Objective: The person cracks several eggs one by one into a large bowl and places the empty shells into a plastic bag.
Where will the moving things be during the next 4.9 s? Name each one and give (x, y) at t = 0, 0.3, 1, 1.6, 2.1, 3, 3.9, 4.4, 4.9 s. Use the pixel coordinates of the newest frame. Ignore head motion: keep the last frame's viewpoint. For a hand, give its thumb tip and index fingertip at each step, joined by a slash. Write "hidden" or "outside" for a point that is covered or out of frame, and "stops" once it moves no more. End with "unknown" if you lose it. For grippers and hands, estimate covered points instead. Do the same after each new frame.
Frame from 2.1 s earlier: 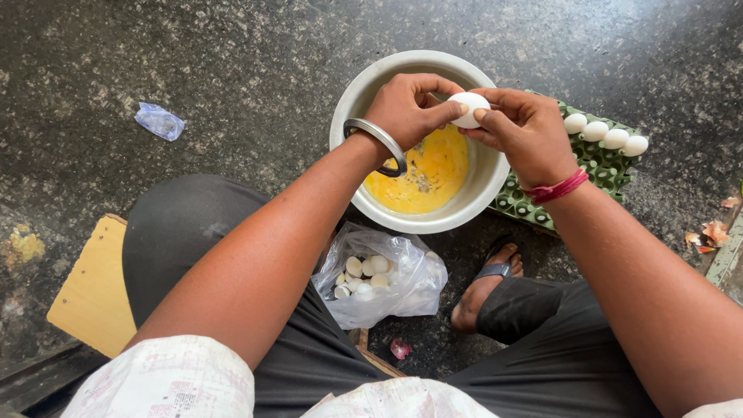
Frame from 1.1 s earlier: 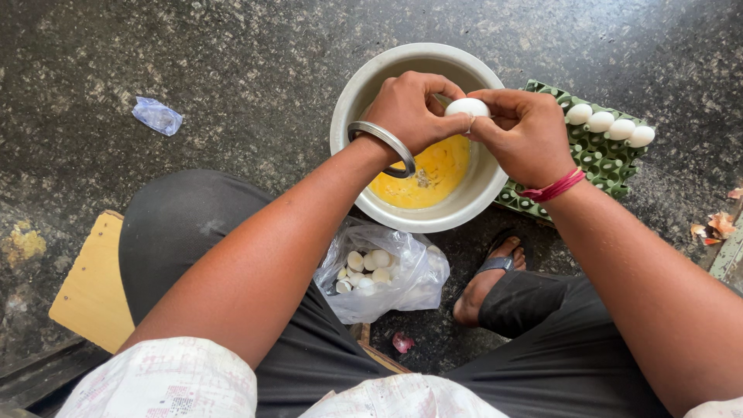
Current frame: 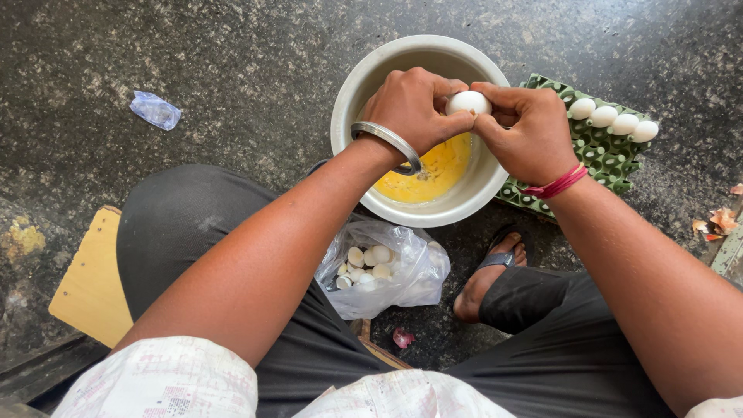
left hand: (472, 119)/(467, 93) (473, 120)/(466, 94) (474, 120)/(467, 89) (471, 117)/(462, 92) (469, 117)/(459, 93) (460, 104)/(458, 88) (459, 99)/(455, 88) (456, 95)/(450, 92) (453, 85)/(448, 86)
right hand: (475, 115)/(474, 89) (474, 116)/(474, 89) (474, 114)/(471, 90) (475, 121)/(466, 97) (478, 122)/(464, 102) (486, 109)/(474, 90) (492, 104)/(475, 85) (495, 102)/(480, 80) (499, 98)/(484, 75)

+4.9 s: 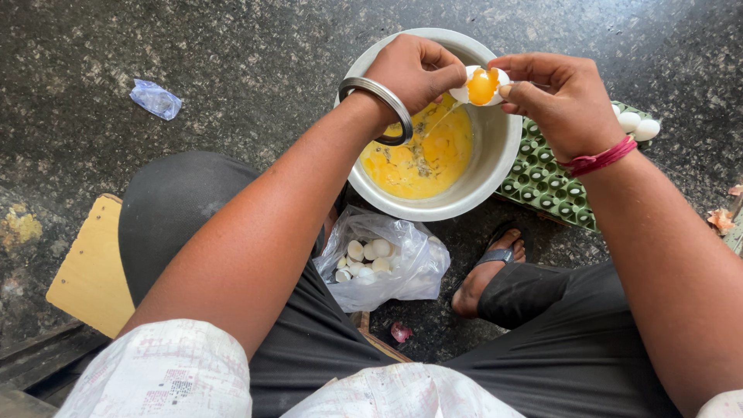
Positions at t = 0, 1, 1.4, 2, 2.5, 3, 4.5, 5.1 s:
white egg: (481, 86) (483, 83) (483, 82) (485, 79) (487, 77) (489, 75) (486, 61) (464, 64)
left hand: (463, 77)/(457, 79) (458, 67)/(460, 72) (457, 67)/(459, 75) (457, 65)/(457, 75) (456, 66)/(454, 79) (453, 62)/(451, 73) (466, 57)/(460, 25) (442, 51)/outside
right hand: (509, 92)/(495, 68) (516, 81)/(499, 60) (518, 82)/(498, 58) (526, 79)/(507, 56) (531, 74)/(512, 55) (541, 74)/(521, 54) (510, 98)/(507, 59) (489, 114)/(483, 79)

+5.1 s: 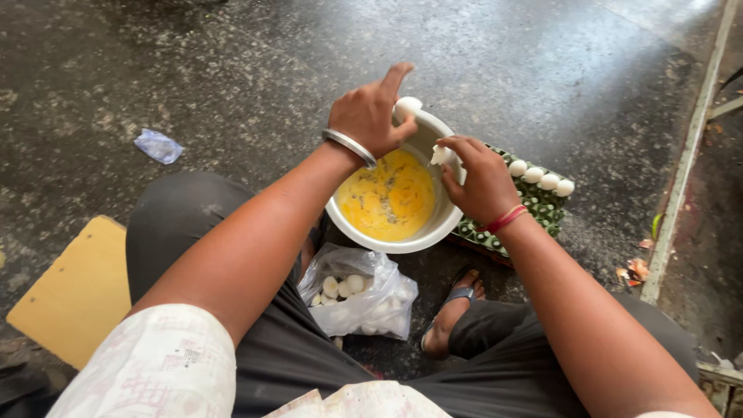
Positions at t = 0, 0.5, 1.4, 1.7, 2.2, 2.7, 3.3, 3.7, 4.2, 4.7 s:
white egg: (425, 131) (420, 159) hidden hidden hidden hidden hidden hidden hidden hidden
white egg: (517, 168) (517, 168) (517, 168) (517, 168) (519, 158) (509, 140) (420, 238) (406, 220) (417, 174) (473, 85)
left hand: (407, 121)/(405, 70) (391, 157)/(394, 113) (360, 217)/(360, 203) (390, 210)/(385, 188) (373, 219)/(379, 198) (394, 226)/(402, 196) (393, 230)/(395, 197) (393, 226)/(386, 204) (407, 183)/(406, 160) (458, 157)/(458, 105)
right hand: (445, 170)/(439, 143) (450, 171)/(446, 148) (417, 210)/(406, 183) (546, 166)/(553, 153) (511, 181)/(517, 166) (511, 161)/(511, 137) (428, 257)/(424, 234) (411, 245)/(414, 226) (427, 195)/(430, 184) (492, 125)/(466, 132)

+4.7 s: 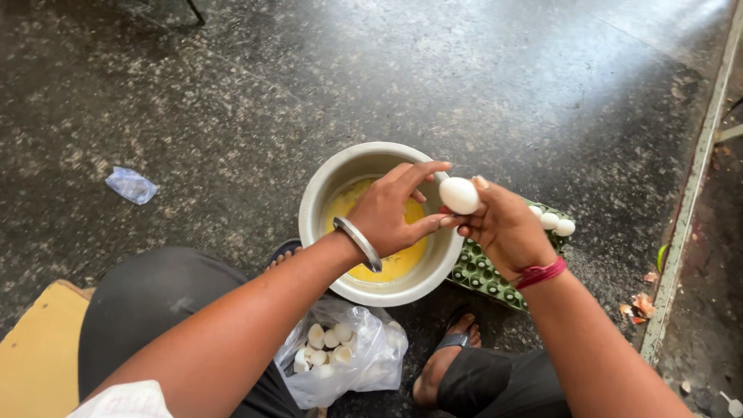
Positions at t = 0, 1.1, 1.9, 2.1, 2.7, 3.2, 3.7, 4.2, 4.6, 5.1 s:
white egg: (459, 195) (447, 201) (438, 210) (439, 209) (436, 212) (435, 214) (432, 214) (427, 214) stops
left hand: (448, 223)/(446, 167) (439, 219)/(447, 186) (434, 223)/(446, 188) (436, 223)/(445, 184) (435, 213)/(437, 189) (437, 217)/(435, 195) (435, 221)/(432, 195) (430, 207)/(429, 188) (426, 202)/(426, 185) (425, 201)/(425, 186)
right hand: (483, 182)/(456, 188) (442, 215)/(444, 189) (441, 220)/(439, 193) (451, 213)/(443, 188) (445, 217)/(440, 191) (439, 218)/(437, 195) (440, 220)/(438, 194) (443, 217)/(437, 186) (450, 219)/(445, 181) (454, 217)/(446, 180)

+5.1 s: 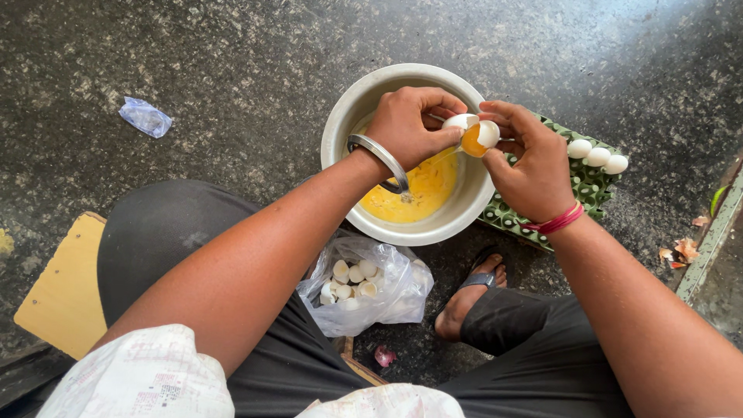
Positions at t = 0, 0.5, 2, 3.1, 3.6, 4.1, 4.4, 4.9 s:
white egg: (579, 149) (579, 149) (579, 149) hidden (564, 145) (465, 197) (439, 227) (425, 220)
left hand: (458, 131)/(459, 113) (457, 132)/(458, 110) (370, 244)/(377, 216) (420, 212)/(437, 172) (428, 223)/(449, 176) (410, 216)/(419, 181) (403, 208)/(399, 179) (404, 207)/(400, 179)
right hand: (491, 148)/(485, 105) (488, 143)/(485, 102) (415, 228)/(412, 205) (567, 162)/(568, 152) (561, 153)/(572, 140) (464, 211)/(475, 184) (438, 232)/(440, 213) (423, 230)/(424, 212)

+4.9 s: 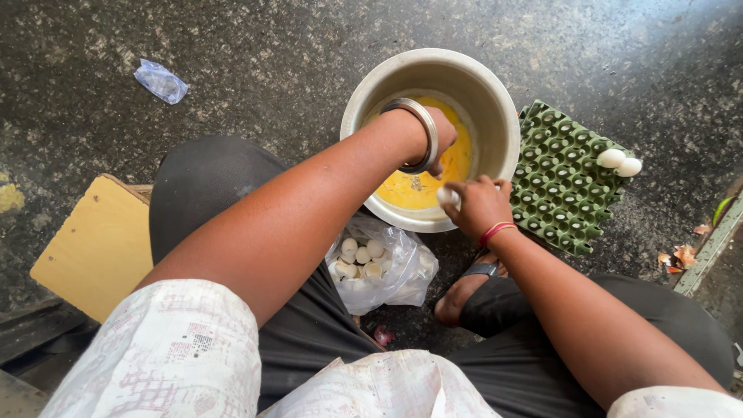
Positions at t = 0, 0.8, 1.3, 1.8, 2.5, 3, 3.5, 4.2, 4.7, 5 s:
white egg: (448, 197) (468, 151) (524, 117) (519, 112) (515, 111) (512, 115) stops
left hand: (432, 180)/(429, 153) (445, 151)/(458, 126) (514, 120)/(514, 101) (511, 122)/(509, 97) (512, 124)/(513, 93) (508, 128)/(511, 95) (510, 131)/(514, 95) (508, 133)/(512, 99) stops
right hand: (445, 208)/(446, 191) (472, 155)/(472, 143) (550, 103)/(521, 111) (516, 126)/(521, 99) (510, 124)/(520, 92) (506, 129)/(516, 95) (505, 129)/(517, 96) (505, 132)/(512, 99) (514, 134)/(517, 99) (515, 135)/(517, 98)

